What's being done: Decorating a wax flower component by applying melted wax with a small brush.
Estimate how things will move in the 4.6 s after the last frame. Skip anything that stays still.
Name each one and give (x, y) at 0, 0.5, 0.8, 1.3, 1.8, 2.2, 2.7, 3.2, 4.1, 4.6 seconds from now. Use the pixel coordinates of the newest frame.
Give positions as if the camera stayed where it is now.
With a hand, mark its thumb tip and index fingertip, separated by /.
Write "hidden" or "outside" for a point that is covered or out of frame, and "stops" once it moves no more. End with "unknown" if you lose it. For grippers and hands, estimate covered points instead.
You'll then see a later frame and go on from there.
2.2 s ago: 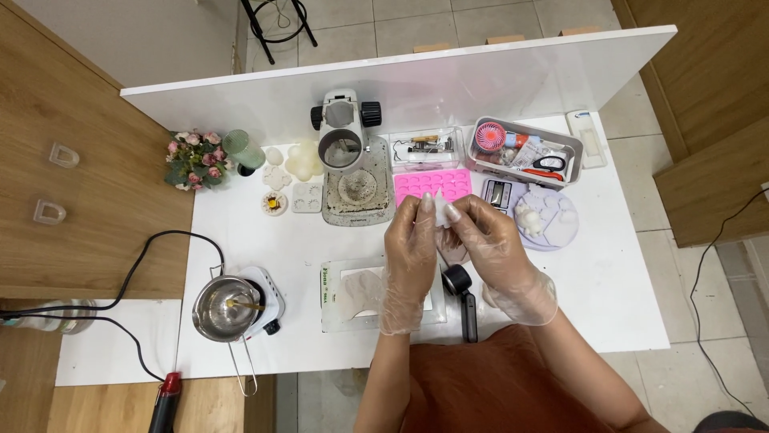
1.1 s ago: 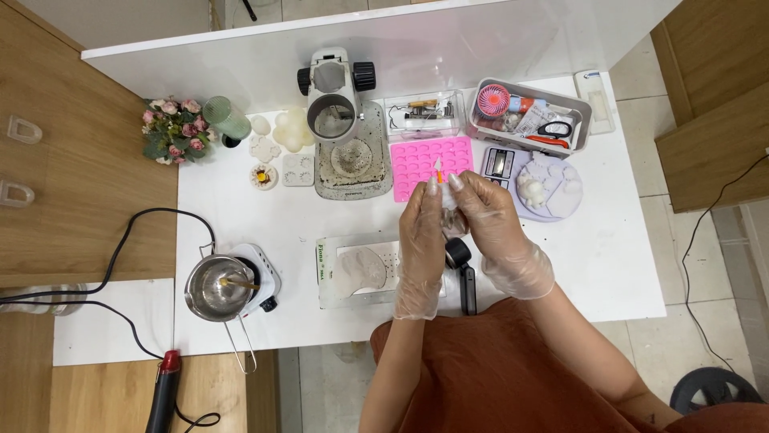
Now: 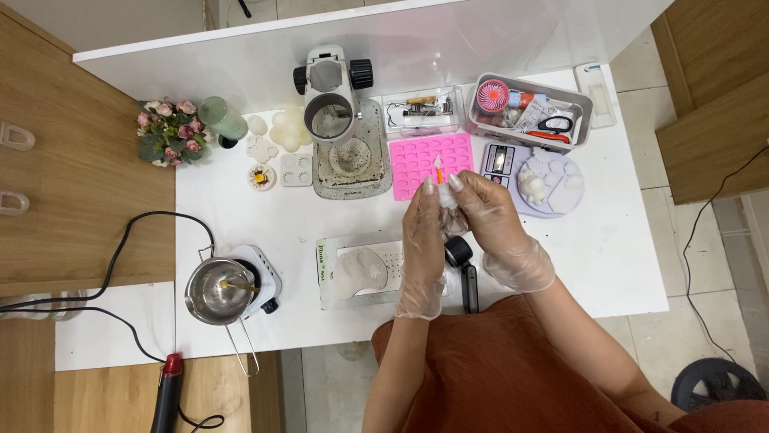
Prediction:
left hand: (427, 185)/(451, 197) (430, 184)/(451, 192) (427, 181)/(452, 191) (421, 181)/(447, 194) (422, 179)/(450, 195) (425, 182)/(450, 195) (423, 180)/(448, 194) (422, 180)/(447, 194) (423, 180)/(447, 199) (424, 190)/(428, 182)
right hand: (452, 181)/(448, 201) (453, 184)/(445, 202) (453, 182)/(447, 198) (456, 179)/(448, 203) (457, 178)/(447, 197) (457, 177)/(448, 195) (461, 177)/(448, 195) (460, 174)/(445, 194) (467, 170)/(448, 188) (462, 179)/(451, 195)

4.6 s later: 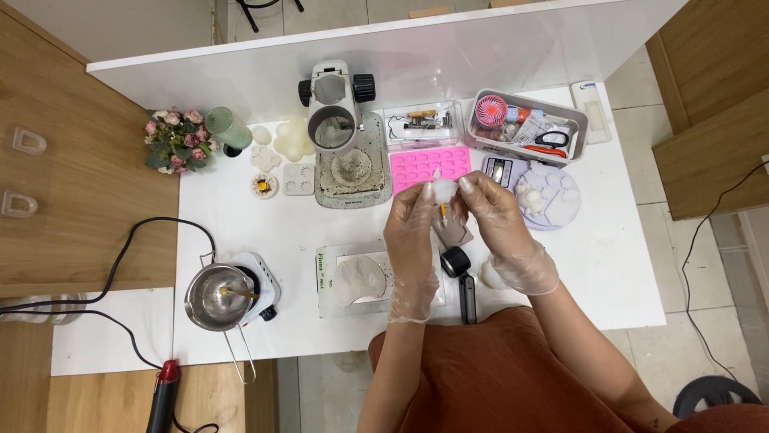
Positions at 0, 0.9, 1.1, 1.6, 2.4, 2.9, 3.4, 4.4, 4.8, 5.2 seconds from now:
small translucent white flower mold: (445, 190) (454, 199) (453, 199) (453, 198) (446, 199) (446, 195) (441, 196) (259, 317) (235, 338) (243, 335)
left hand: (426, 193)/(431, 185) (445, 197)/(453, 208) (447, 197)/(454, 205) (443, 195)/(453, 205) (439, 196)/(448, 206) (436, 191)/(444, 204) (429, 193)/(440, 205) (245, 321)/(267, 311) (222, 348)/(244, 340) (231, 340)/(254, 336)
right hand: (464, 183)/(453, 198) (465, 188)/(460, 199) (464, 189)/(461, 201) (463, 185)/(457, 200) (449, 189)/(451, 200) (456, 180)/(455, 204) (452, 181)/(448, 204) (305, 214)/(284, 242) (279, 249)/(272, 233) (227, 243)/(230, 255)

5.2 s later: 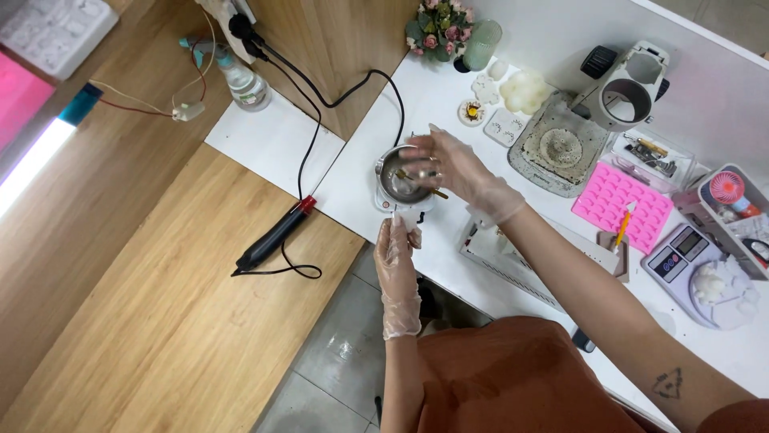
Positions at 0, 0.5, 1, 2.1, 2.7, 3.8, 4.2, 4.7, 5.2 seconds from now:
small translucent white flower mold: (407, 219) (477, 227) (501, 228) (501, 225) (509, 222) (509, 221) (509, 220) (508, 219) (518, 204)
left hand: (398, 217)/(413, 226) (472, 224)/(482, 236) (497, 224)/(504, 236) (489, 218)/(506, 228) (501, 217)/(511, 233) (497, 211)/(515, 220) (497, 210)/(515, 217) (496, 211)/(514, 215) (512, 216)/(509, 192)
right hand: (433, 131)/(411, 145) (486, 217)/(480, 238) (506, 223)/(500, 239) (514, 212)/(505, 236) (516, 216)/(510, 238) (523, 208)/(517, 234) (521, 208)/(514, 231) (519, 209)/(512, 231) (539, 194)/(513, 215)

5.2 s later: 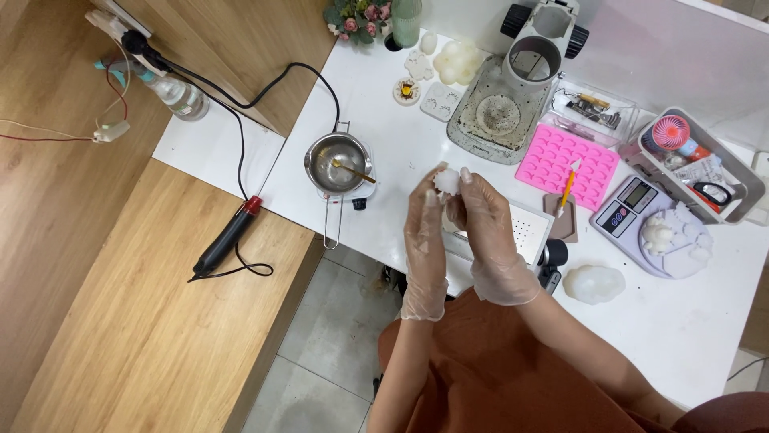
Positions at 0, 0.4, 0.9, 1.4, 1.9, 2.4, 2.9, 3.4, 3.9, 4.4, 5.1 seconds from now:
small translucent white flower mold: (447, 182) (434, 169) (446, 183) (466, 221) (476, 233) (449, 219) (401, 215) (367, 201) (345, 188) stops
yellow-handled brush with white silicone tips: (567, 189) (567, 189) (567, 189) (567, 189) (567, 189) (561, 190) (580, 184) (462, 154) (336, 114) (328, 108) (312, 99)
left hand: (432, 193)/(440, 171) (417, 169)/(449, 154) (444, 182)/(456, 171) (463, 212)/(472, 217) (483, 235)/(481, 226) (455, 232)/(451, 214) (397, 226)/(404, 207) (371, 217)/(370, 195) (347, 201)/(346, 181) (346, 200)/(348, 183) (351, 201)/(352, 185)
right hand: (468, 171)/(446, 194) (513, 170)/(469, 201) (718, 220)/(649, 233) (596, 274)/(597, 280) (554, 189)/(565, 195) (550, 198)/(567, 193) (605, 177)/(600, 174) (486, 170)/(478, 177) (405, 170)/(400, 175) (394, 160)/(396, 171) (371, 161)/(373, 171)

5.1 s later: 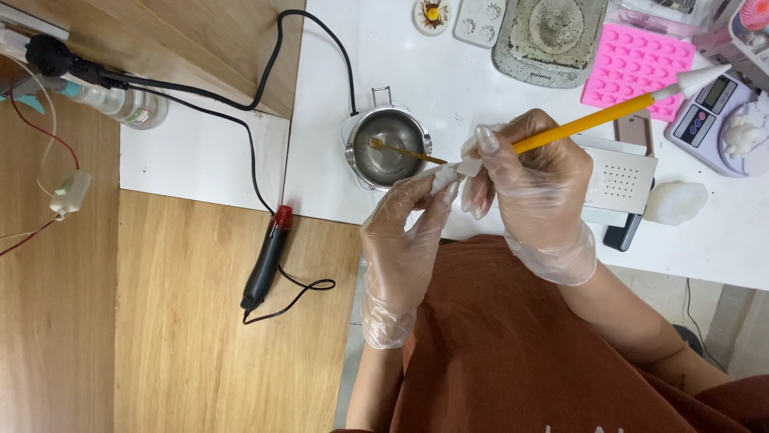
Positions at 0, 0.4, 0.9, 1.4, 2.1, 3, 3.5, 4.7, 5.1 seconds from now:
small translucent white flower mold: (443, 178) (446, 175) (442, 176) (436, 173) (433, 174) (432, 173) (430, 172) (414, 179) (397, 175)
yellow-handled brush with white silicone tips: (589, 121) (587, 124) (579, 113) (566, 131) (556, 139) (547, 153) (515, 181) (457, 168) (446, 141)
left hand: (452, 193)/(448, 170) (449, 192)/(449, 164) (446, 192)/(445, 168) (442, 193)/(440, 167) (438, 192)/(436, 166) (438, 192)/(435, 167) (437, 187)/(433, 160) (417, 197)/(412, 176) (405, 190)/(400, 171)
right hand: (489, 137)/(487, 149) (483, 143)/(480, 155) (483, 133)/(482, 151) (478, 137)/(473, 153) (485, 138)/(473, 160) (474, 150)/(464, 163) (453, 167)/(456, 177) (427, 163)/(431, 172) (417, 147)/(413, 166)

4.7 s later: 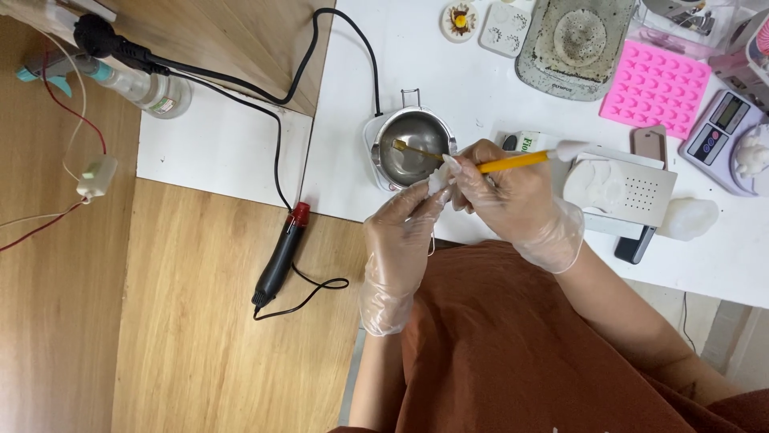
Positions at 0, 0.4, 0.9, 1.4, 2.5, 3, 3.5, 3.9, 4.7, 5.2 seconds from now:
small translucent white flower mold: (439, 179) (421, 175) (421, 176) (414, 170) (425, 169) (422, 169) (425, 167) (424, 165) stops
yellow-handled brush with white silicone tips: (511, 162) (502, 136) (483, 148) (532, 140) (536, 141) (547, 137) (528, 140) (527, 139) (518, 138) (513, 147)
left hand: (441, 197)/(436, 176) (428, 190)/(423, 171) (430, 187)/(428, 171) (421, 182)/(424, 168) (430, 185)/(431, 166) (428, 179)/(431, 170) (430, 182)/(429, 163) (429, 181)/(428, 164) (431, 177)/(430, 165) (425, 178)/(424, 163)
right hand: (458, 162)/(459, 172) (448, 147)/(441, 166) (435, 153)/(439, 158) (466, 138)/(457, 149) (467, 146)/(470, 154) (478, 144)/(479, 155) (467, 149)/(472, 157) (464, 149)/(467, 156) (456, 142)/(460, 149) (449, 147)/(454, 154)

